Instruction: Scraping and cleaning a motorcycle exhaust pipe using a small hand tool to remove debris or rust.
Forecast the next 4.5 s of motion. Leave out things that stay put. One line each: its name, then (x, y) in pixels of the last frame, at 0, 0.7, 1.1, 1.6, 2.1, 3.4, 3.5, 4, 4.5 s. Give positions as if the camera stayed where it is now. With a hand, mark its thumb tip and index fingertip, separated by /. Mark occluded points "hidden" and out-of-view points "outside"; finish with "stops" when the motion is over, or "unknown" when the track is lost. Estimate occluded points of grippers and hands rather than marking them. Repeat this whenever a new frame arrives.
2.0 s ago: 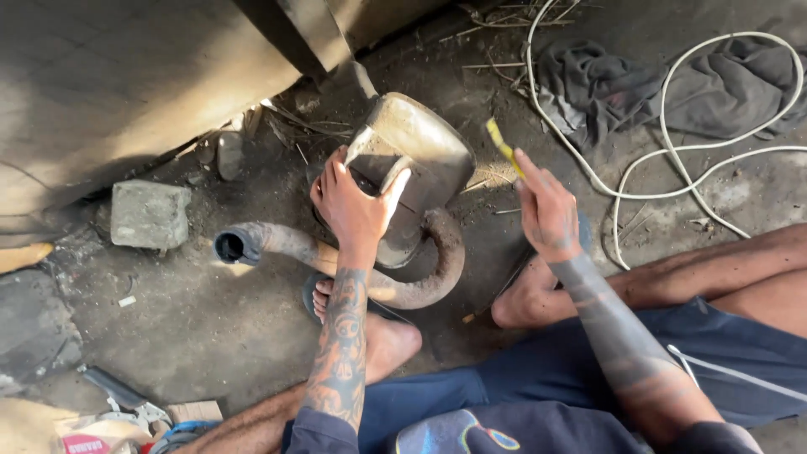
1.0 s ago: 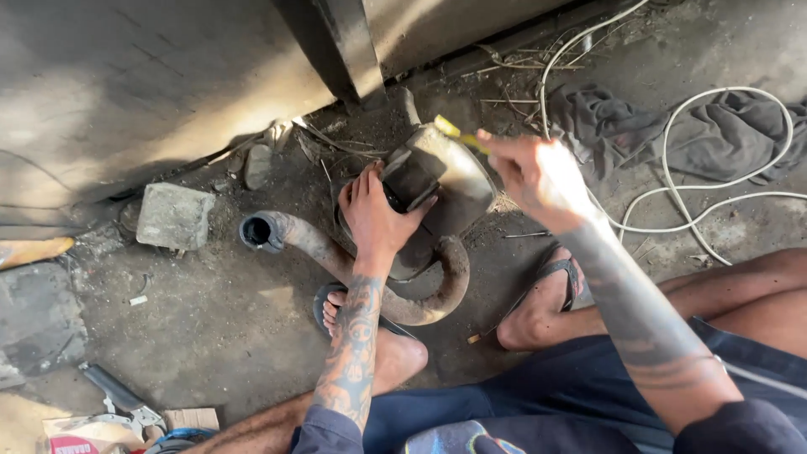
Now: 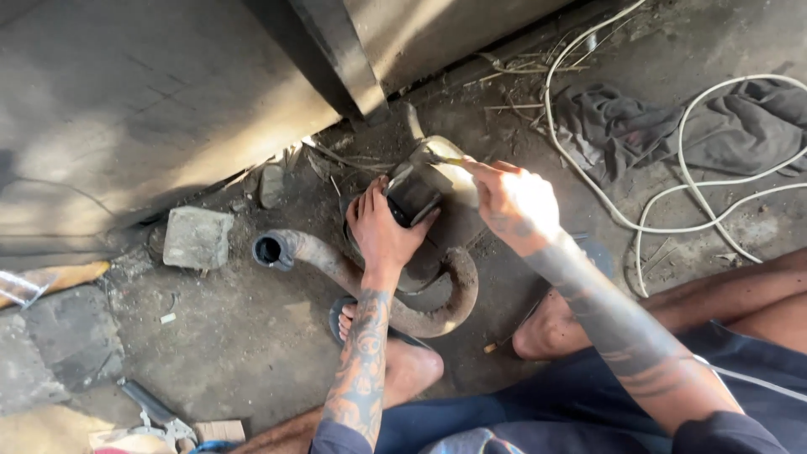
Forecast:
small yellow-handled wire brush: (472, 164) (468, 148) (483, 158) (473, 154) (487, 161) (523, 214) (515, 200) (514, 199) (541, 234)
right hand: (485, 183)/(465, 170) (483, 162)/(471, 151) (500, 173)/(487, 156) (486, 169)/(471, 152) (499, 181)/(484, 158) (533, 234)/(520, 216) (518, 210)/(504, 200) (526, 220)/(515, 194) (551, 250)/(548, 231)

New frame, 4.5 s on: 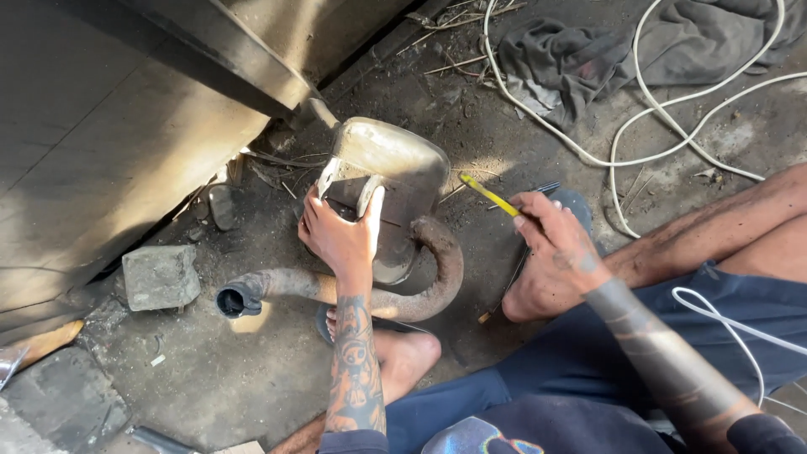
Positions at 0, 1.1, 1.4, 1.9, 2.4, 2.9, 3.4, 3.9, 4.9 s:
small yellow-handled wire brush: (504, 206) (473, 196) (477, 191) (464, 204) (476, 189) (474, 196) (489, 203) (496, 195) (504, 225)
rusty motorcycle muffler with curved pipe: (391, 209) (396, 222) (396, 219) (396, 208) (393, 206) (395, 211) (398, 223) stops
left hand: (383, 196)/(321, 187) (382, 214)/(325, 201) (384, 214)/(329, 202) (386, 209)/(328, 200) (383, 203)/(329, 201) (389, 206)/(328, 201) (391, 218)/(329, 206) (390, 216)/(325, 205) (386, 213)/(330, 206)
right hand: (517, 220)/(511, 201) (458, 212)/(475, 200) (462, 205)/(479, 196) (450, 217)/(463, 211) (460, 207)/(474, 199) (452, 218)/(471, 211) (464, 216)/(485, 212) (477, 200)/(496, 205) (509, 213)/(496, 209)

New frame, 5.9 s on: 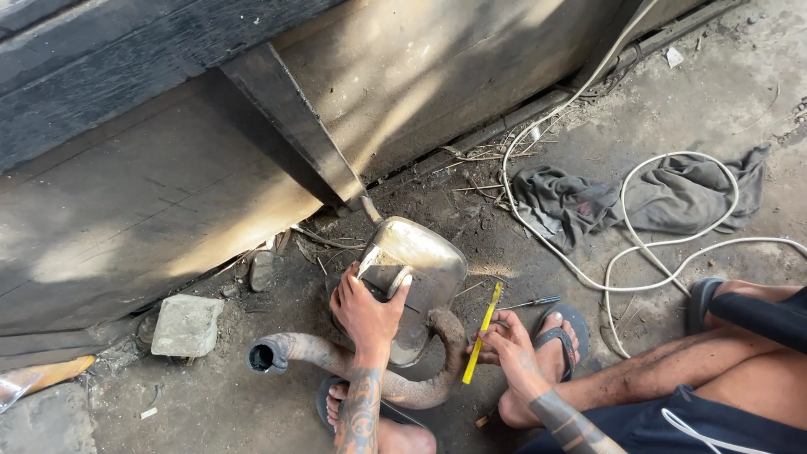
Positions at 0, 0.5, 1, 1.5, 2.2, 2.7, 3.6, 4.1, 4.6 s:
small yellow-handled wire brush: (482, 333) (476, 335) (467, 349) (474, 340) (480, 313) (486, 312) (492, 284) (502, 283) (490, 303)
left hand: (407, 284)/(361, 269) (408, 277)/(361, 267) (409, 275)/(363, 265) (410, 271)/(363, 262) (400, 274)/(350, 271) (401, 274)/(344, 277) (409, 281)/(357, 272) stops
right hand: (485, 334)/(488, 318) (477, 337)/(482, 321) (470, 353)/(463, 338) (477, 335)/(471, 334) (485, 316)/(479, 313) (489, 308)/(484, 308) (470, 291)/(479, 298) (480, 285)/(494, 295) (475, 298)/(489, 313)

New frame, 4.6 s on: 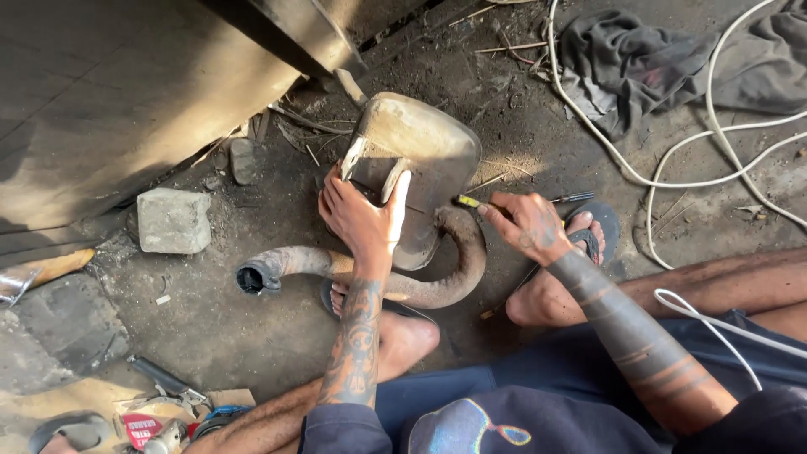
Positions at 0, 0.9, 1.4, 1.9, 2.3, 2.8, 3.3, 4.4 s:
small yellow-handled wire brush: (504, 213) (514, 189) (488, 208) (505, 190) (499, 195) (492, 213) (500, 195) (514, 184)
right hand: (487, 207)/(502, 225) (500, 190)/(515, 207) (469, 203)/(482, 220) (489, 188)/(497, 205) (477, 195)/(486, 210) (478, 208)/(490, 226) (476, 200)/(488, 208) (489, 187)/(500, 196)

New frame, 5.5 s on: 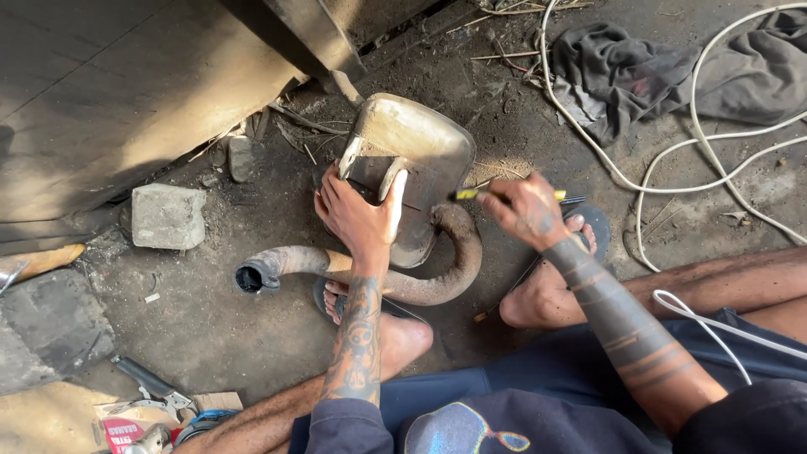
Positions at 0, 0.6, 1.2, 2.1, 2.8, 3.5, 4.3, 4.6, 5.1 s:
small yellow-handled wire brush: (507, 194) (504, 191) (503, 189) (488, 206) (482, 169) (487, 156) (486, 161) (482, 153) (493, 197)
right hand: (484, 195)/(495, 211) (482, 196)/(500, 208) (478, 196)/(493, 207) (486, 209)/(484, 199) (481, 174)/(481, 173) (483, 161)/(481, 156) (484, 164)/(483, 165) (483, 161)/(481, 155) (489, 202)/(487, 197)

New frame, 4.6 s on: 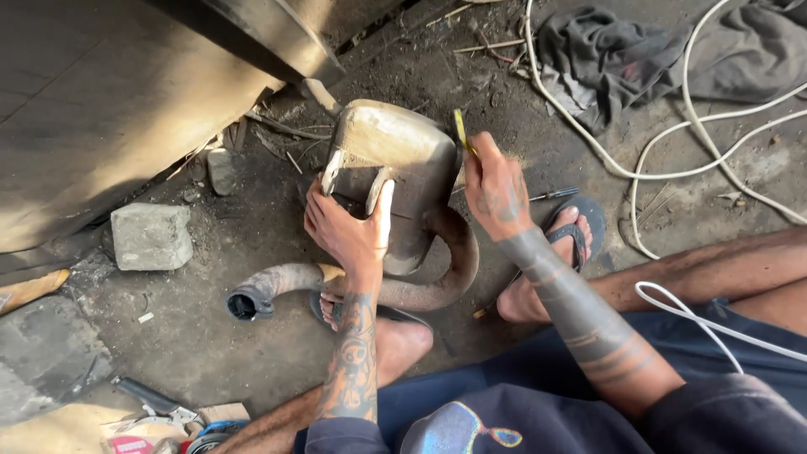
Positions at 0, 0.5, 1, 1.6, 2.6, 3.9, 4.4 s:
small yellow-handled wire brush: (470, 151) (486, 195) (500, 190) (496, 192) (473, 197) (486, 188) (549, 148)
right hand: (472, 159)/(469, 153) (481, 201)/(479, 196) (477, 198)/(469, 198) (474, 200)/(468, 197) (447, 210)/(444, 206) (460, 200)/(457, 194) (528, 145)/(523, 134)

